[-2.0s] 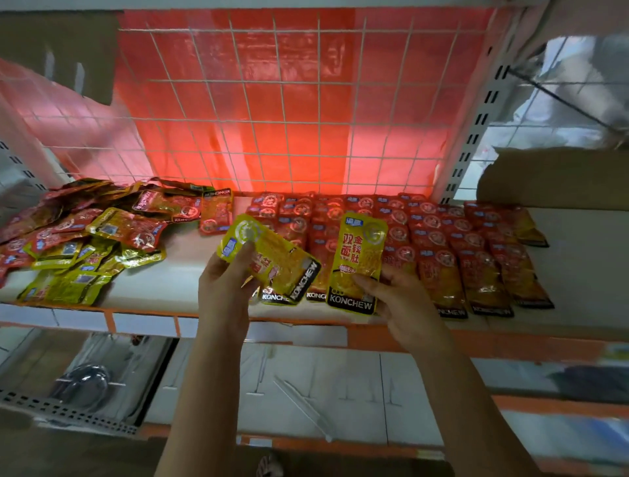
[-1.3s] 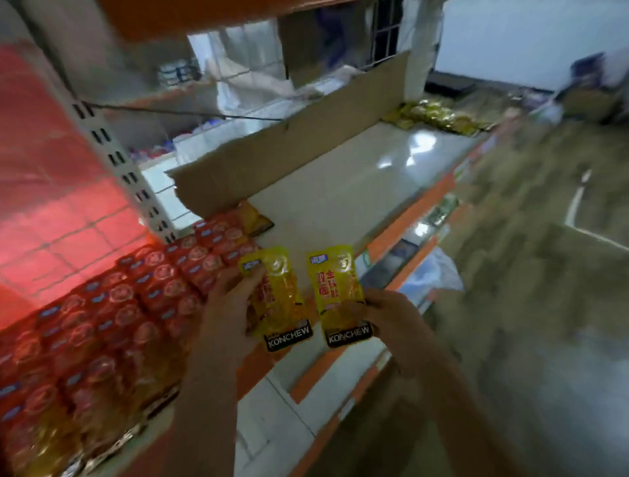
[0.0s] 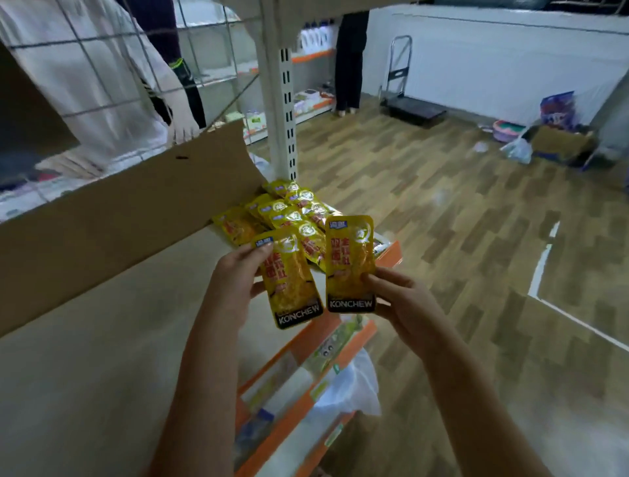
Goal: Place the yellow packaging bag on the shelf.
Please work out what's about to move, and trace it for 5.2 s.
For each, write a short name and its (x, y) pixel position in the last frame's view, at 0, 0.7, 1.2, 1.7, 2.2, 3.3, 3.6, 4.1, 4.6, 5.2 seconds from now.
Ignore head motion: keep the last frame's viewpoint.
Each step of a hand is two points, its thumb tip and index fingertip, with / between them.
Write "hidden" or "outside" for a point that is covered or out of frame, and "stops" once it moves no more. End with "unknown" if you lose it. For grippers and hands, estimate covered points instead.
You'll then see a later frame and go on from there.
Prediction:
yellow KONCHEW snack packet: (289, 278) (245, 245) (234, 237) (233, 222) (233, 222) hidden hidden hidden hidden hidden
yellow KONCHEW snack packet: (350, 264) (279, 249) (262, 242) (256, 243) (256, 244) hidden hidden hidden hidden hidden
left hand: (270, 245)/(279, 244) (228, 223)/(228, 220) (223, 221)/(221, 217) (223, 225)/(220, 222) (220, 223)/(218, 223) unknown
right hand: (361, 279)/(353, 272) (291, 242)/(291, 243) (278, 225)/(283, 231) (275, 221)/(272, 228) (277, 223)/(266, 222) outside unknown

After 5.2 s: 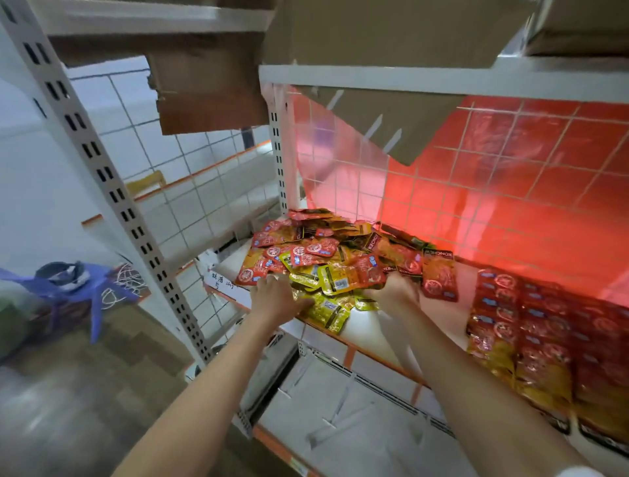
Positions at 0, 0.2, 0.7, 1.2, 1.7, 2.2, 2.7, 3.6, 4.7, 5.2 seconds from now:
yellow KONCHEW snack packet: (322, 310) (322, 310) (325, 310) (317, 275) (315, 279) (300, 348) (266, 358) (283, 374) outside hidden
yellow KONCHEW snack packet: (364, 303) (364, 303) (374, 292) (366, 273) (373, 274) (335, 323) (313, 343) (329, 352) outside hidden
left hand: (311, 296)/(282, 279) (312, 292)/(284, 276) (300, 287)/(284, 285) (301, 249)/(299, 249) (306, 275)/(303, 264) (290, 310)/(293, 307) (288, 327)/(271, 328) (268, 342)/(280, 338) outside unknown
right hand: (357, 289)/(383, 285) (362, 291)/(378, 292) (368, 283)/(381, 286) (368, 272)/(367, 272) (383, 287)/(375, 265) (352, 329)/(348, 318) (317, 364)/(306, 340) (328, 345)/(307, 356) outside unknown

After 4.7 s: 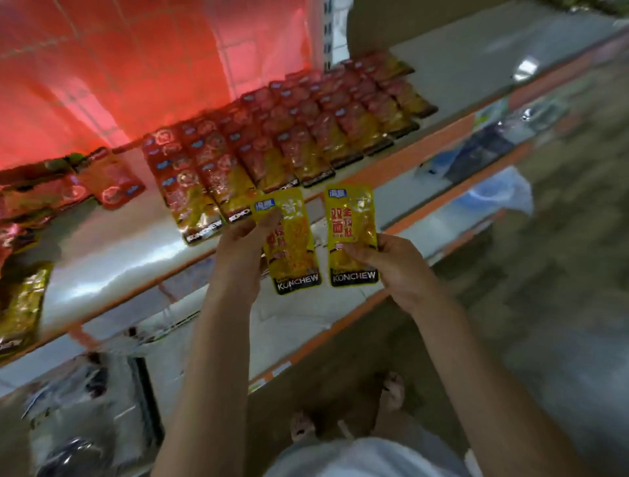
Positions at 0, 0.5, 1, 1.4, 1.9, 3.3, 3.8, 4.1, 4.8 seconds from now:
yellow KONCHEW snack packet: (288, 241) (530, 173) outside outside (618, 2) outside outside outside hidden
yellow KONCHEW snack packet: (351, 236) (605, 180) outside outside outside (598, 6) (598, 7) (599, 8) hidden
left hand: (279, 211)/(282, 210) (536, 145)/(542, 142) outside outside outside outside outside outside (517, 59)/(492, 56)
right hand: (341, 248)/(340, 244) (581, 191)/(571, 189) outside outside outside (599, 3)/(595, 4) outside/(595, 2) outside (520, 45)/(500, 44)

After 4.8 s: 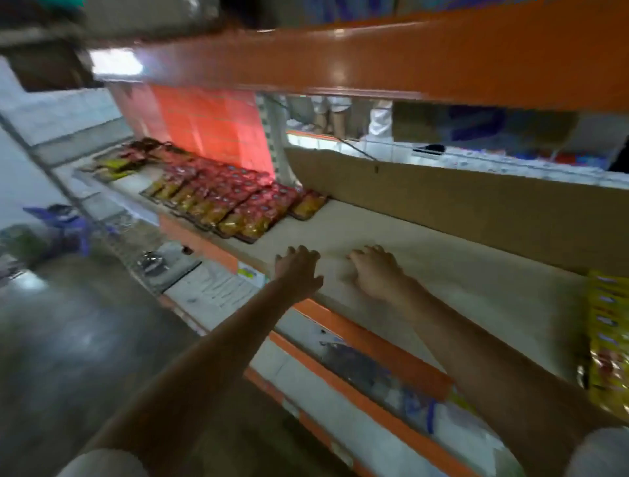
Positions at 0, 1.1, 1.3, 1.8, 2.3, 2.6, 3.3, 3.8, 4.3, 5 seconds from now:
yellow KONCHEW snack packet: hidden (121, 172) (121, 172) (121, 172) (120, 170) (111, 174) (105, 156) (139, 159) (152, 172) (158, 186)
red KONCHEW snack packet: hidden (122, 155) (122, 155) (125, 160) (129, 157) (124, 158) (132, 163) (144, 163) (156, 184) (172, 204)
left hand: (323, 272)/(316, 252) (91, 195)/(86, 193) (97, 182)/(93, 181) (121, 174)/(114, 171) (117, 178)/(114, 173) (113, 179)/(106, 176) (109, 168)/(113, 156) (142, 151)/(148, 156) (158, 161)/(159, 162) (165, 170)/(165, 172)
right hand: (354, 270)/(352, 257) (114, 187)/(119, 180) (118, 182)/(124, 176) (136, 166)/(134, 155) (133, 159)/(135, 155) (128, 154)/(130, 153) (130, 167)/(130, 161) (139, 168)/(140, 161) (148, 185)/(151, 187) (158, 205)/(164, 207)

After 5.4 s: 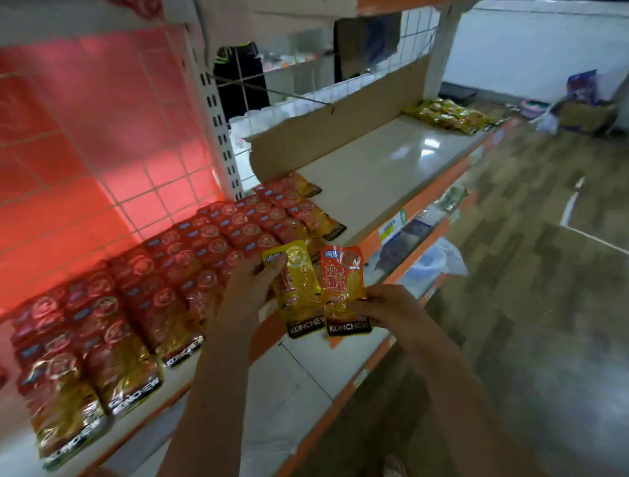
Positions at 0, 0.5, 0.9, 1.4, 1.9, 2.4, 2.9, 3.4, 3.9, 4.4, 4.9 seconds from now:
yellow KONCHEW snack packet: (296, 289) (387, 237) (339, 204) (309, 195) (321, 192) (371, 163) (464, 145) (444, 126) (414, 121) (404, 128) (420, 110)
red KONCHEW snack packet: (345, 290) (422, 228) (355, 189) (307, 192) (302, 189) stops
left hand: (286, 253)/(289, 252) (384, 199)/(376, 218) (322, 182)/(327, 188) (279, 184)/(286, 185) (296, 176)/(295, 192) (356, 146)/(358, 151) (449, 132)/(455, 134) (428, 118)/(433, 116) (393, 122)/(398, 115) (384, 120)/(379, 123) (414, 151)/(396, 150)
right hand: (348, 306)/(346, 306) (426, 238)/(423, 238) (366, 195)/(368, 199) (323, 191)/(321, 194) (319, 186)/(330, 183) (378, 168)/(368, 159) (476, 146)/(468, 136) (478, 124)/(471, 118) (449, 108)/(440, 102) (439, 104)/(429, 101) (415, 140)/(398, 137)

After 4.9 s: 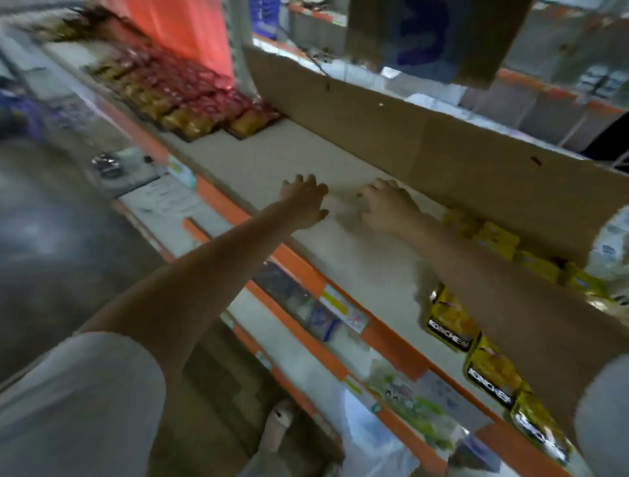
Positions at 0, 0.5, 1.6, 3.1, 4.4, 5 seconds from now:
yellow KONCHEW snack packet: hidden hidden hidden (55, 13) outside outside
left hand: (328, 207)/(324, 185) (69, 153)/(60, 140) outside outside outside outside
right hand: (359, 210)/(359, 189) (105, 153)/(108, 136) (52, 42)/(68, 46) (52, 10)/(62, 8) outside outside

